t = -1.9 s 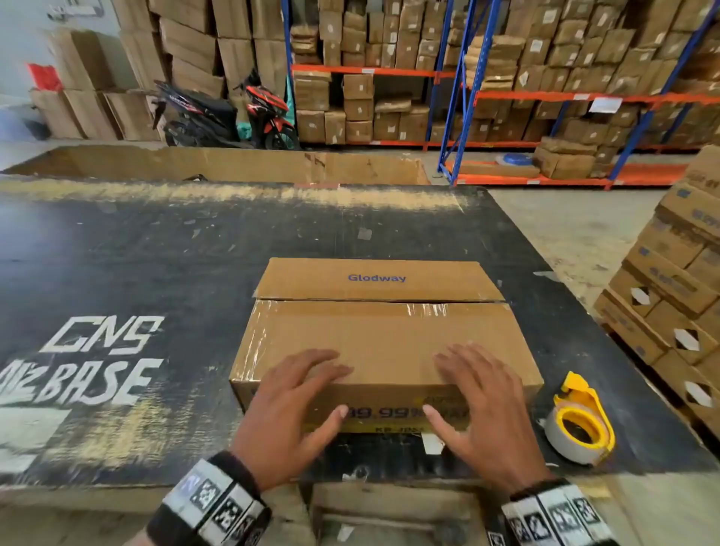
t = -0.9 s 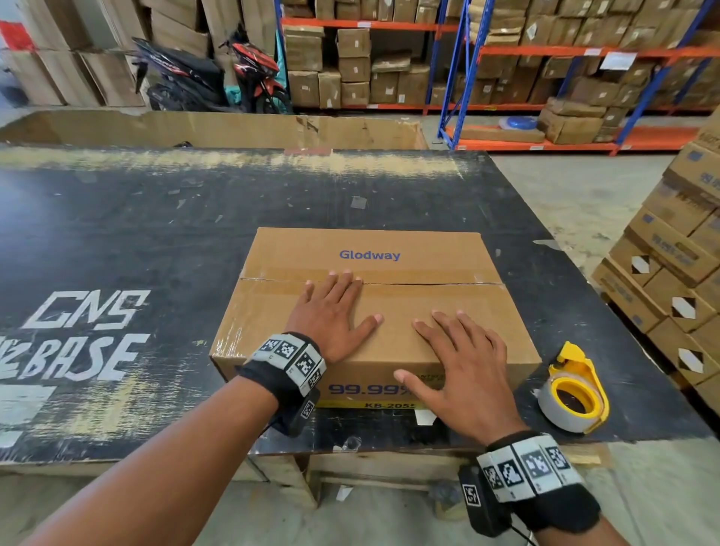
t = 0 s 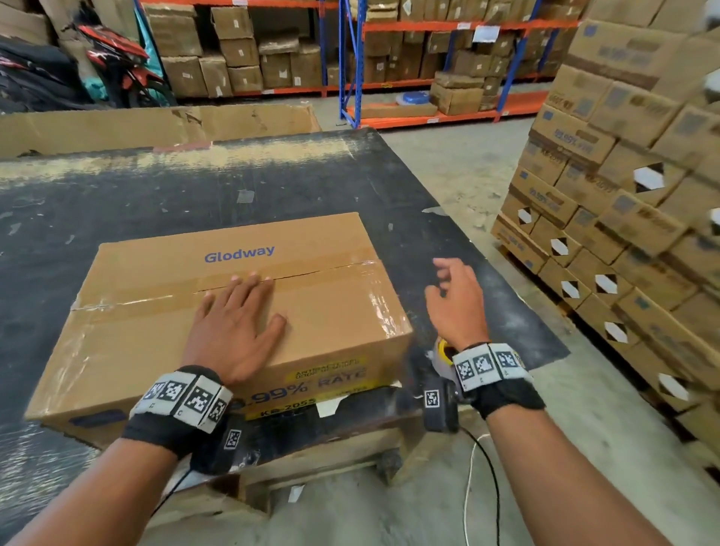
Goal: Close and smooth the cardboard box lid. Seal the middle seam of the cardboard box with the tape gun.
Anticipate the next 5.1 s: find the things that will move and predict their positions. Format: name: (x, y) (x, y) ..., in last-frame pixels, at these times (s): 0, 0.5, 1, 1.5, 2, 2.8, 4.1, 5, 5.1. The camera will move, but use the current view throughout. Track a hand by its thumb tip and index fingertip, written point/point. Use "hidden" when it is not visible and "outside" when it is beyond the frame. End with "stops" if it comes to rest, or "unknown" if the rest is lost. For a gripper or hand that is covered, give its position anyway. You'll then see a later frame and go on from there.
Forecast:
brown Glodway cardboard box: (231, 315) (248, 309) (242, 310) (247, 307) (242, 305) (203, 307) (203, 307) (262, 307) (264, 307)
yellow tape gun: (442, 356) (468, 332) (403, 211) (335, 225) (147, 232) (59, 256) (44, 268) (322, 217) (329, 213)
left hand: (280, 312)/(270, 279) (282, 313)/(271, 279) (285, 311)/(272, 277) (202, 318)/(181, 283) (121, 334)/(112, 302) (62, 270)/(77, 255) (70, 309)/(62, 288) (100, 326)/(102, 274) (110, 320)/(102, 263)
right hand: (431, 289)/(434, 264) (467, 330)/(484, 342) (385, 217)/(386, 188) (342, 243)/(340, 213) (197, 253)/(190, 217) (129, 282)/(126, 246) (104, 288)/(114, 254) (351, 246)/(328, 222) (351, 241)/(326, 219)

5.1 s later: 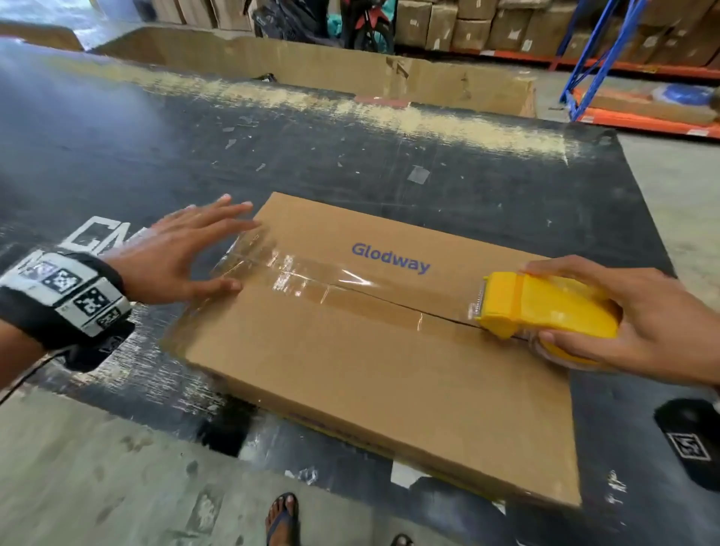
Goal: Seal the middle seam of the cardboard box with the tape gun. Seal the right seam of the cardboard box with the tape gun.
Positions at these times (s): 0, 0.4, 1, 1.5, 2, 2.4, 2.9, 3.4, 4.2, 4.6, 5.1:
brown Glodway cardboard box: (385, 332) (381, 332) (367, 325) (354, 318) (354, 318) (354, 318) (354, 318) (354, 318) (354, 318) (352, 304) (360, 310)
yellow tape gun: (549, 312) (555, 319) outside (627, 402) (701, 459) outside outside (610, 324) (555, 336) (573, 376) outside
left hand: (241, 287)/(259, 221) (429, 368)/(415, 285) (447, 385)/(422, 297) (574, 385)/(581, 342) (617, 393)/(604, 376) outside (678, 267)/(714, 251) (547, 225)/(562, 222) (540, 245)/(571, 248) (495, 302)/(553, 265) (489, 311)/(558, 276)
right hand: (550, 345)/(519, 279) (549, 344)/(508, 279) outside/(666, 342) (615, 404)/(579, 349) (690, 472)/(668, 399) outside outside (543, 323)/(667, 269) (515, 332)/(610, 301) (534, 367)/(649, 326) outside

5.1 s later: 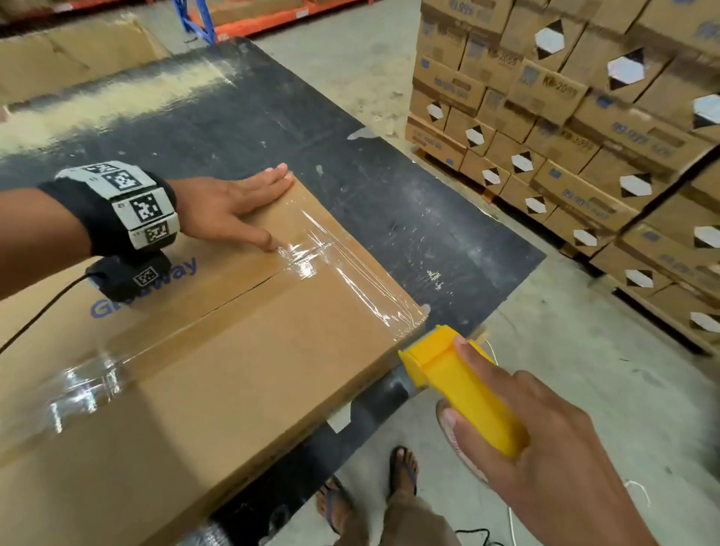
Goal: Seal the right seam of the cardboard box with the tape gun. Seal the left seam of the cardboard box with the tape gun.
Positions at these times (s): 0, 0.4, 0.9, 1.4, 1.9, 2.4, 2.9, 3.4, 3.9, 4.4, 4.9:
brown Glodway cardboard box: (174, 355) (182, 375) (182, 375) (213, 351) (270, 333) (270, 333) (270, 333) (270, 333) (270, 333) (253, 346) (242, 354)
yellow tape gun: (464, 394) (477, 459) (524, 427) (435, 496) outside outside outside outside outside outside outside
left hand: (272, 249)/(295, 180) (368, 281)/(392, 217) (425, 350)/(433, 292) outside/(60, 461) outside/(12, 474) outside outside outside outside outside outside
right hand: (451, 423)/(459, 337) (463, 465)/(459, 417) (515, 454)/(522, 378) outside/(429, 429) outside outside outside outside outside outside outside

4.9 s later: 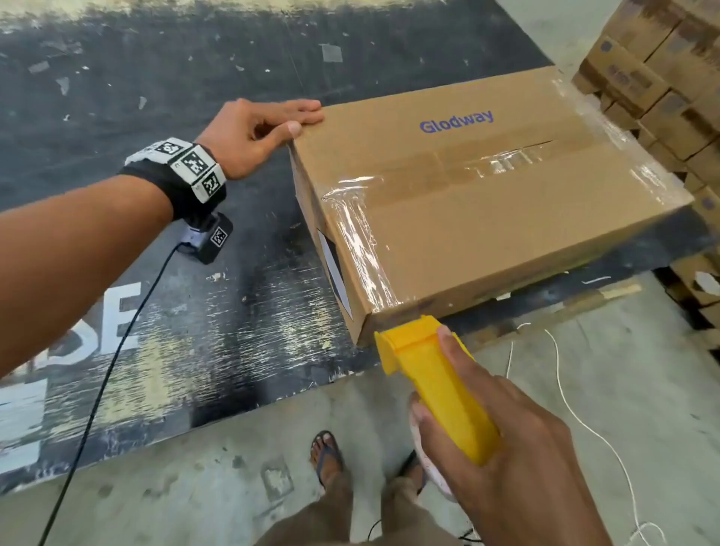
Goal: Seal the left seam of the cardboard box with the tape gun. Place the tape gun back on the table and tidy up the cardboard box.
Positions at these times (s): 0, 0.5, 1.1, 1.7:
yellow tape gun: (439, 392) (475, 406) (611, 325) (648, 229)
left hand: (299, 126)/(318, 115) (313, 132)/(330, 124) (393, 303)/(415, 262) (693, 230)/(719, 180)
right hand: (417, 419)/(443, 320) (462, 417)/(470, 356) (606, 341)/(635, 301) (667, 230)/(648, 225)

